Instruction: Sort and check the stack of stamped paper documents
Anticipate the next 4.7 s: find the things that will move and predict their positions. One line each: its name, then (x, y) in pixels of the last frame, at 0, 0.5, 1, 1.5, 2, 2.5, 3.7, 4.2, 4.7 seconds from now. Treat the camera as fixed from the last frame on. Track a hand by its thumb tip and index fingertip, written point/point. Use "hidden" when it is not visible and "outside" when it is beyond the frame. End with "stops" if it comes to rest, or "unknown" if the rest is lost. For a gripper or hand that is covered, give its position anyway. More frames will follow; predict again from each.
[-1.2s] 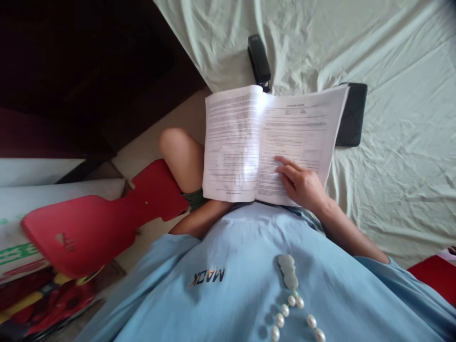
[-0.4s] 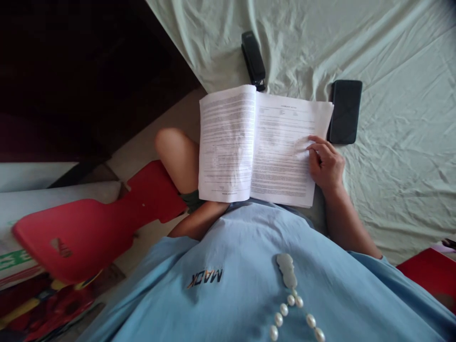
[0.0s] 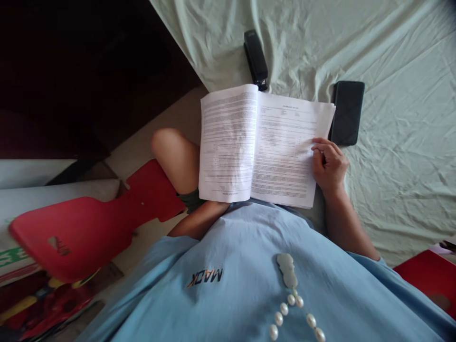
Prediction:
stapled stack of printed paper documents: (264, 147) (264, 147) (263, 148) (264, 148) (264, 147) (264, 147) (281, 145) (283, 153) (282, 151)
left hand: (244, 184)/(238, 171) (244, 185)/(238, 174) (242, 184)/(240, 175) (237, 182)/(238, 176) (238, 181)/(237, 173) (242, 183)/(239, 178) (241, 167)/(240, 170) (243, 163)/(240, 173) (249, 161)/(245, 170)
right hand: (318, 151)/(310, 153) (318, 152)/(310, 152) (318, 151)/(310, 152) (322, 152)/(314, 153) (321, 152)/(314, 153) (321, 152)/(314, 152) (320, 151)/(312, 152) (330, 145)/(321, 147) (316, 146)/(316, 151)

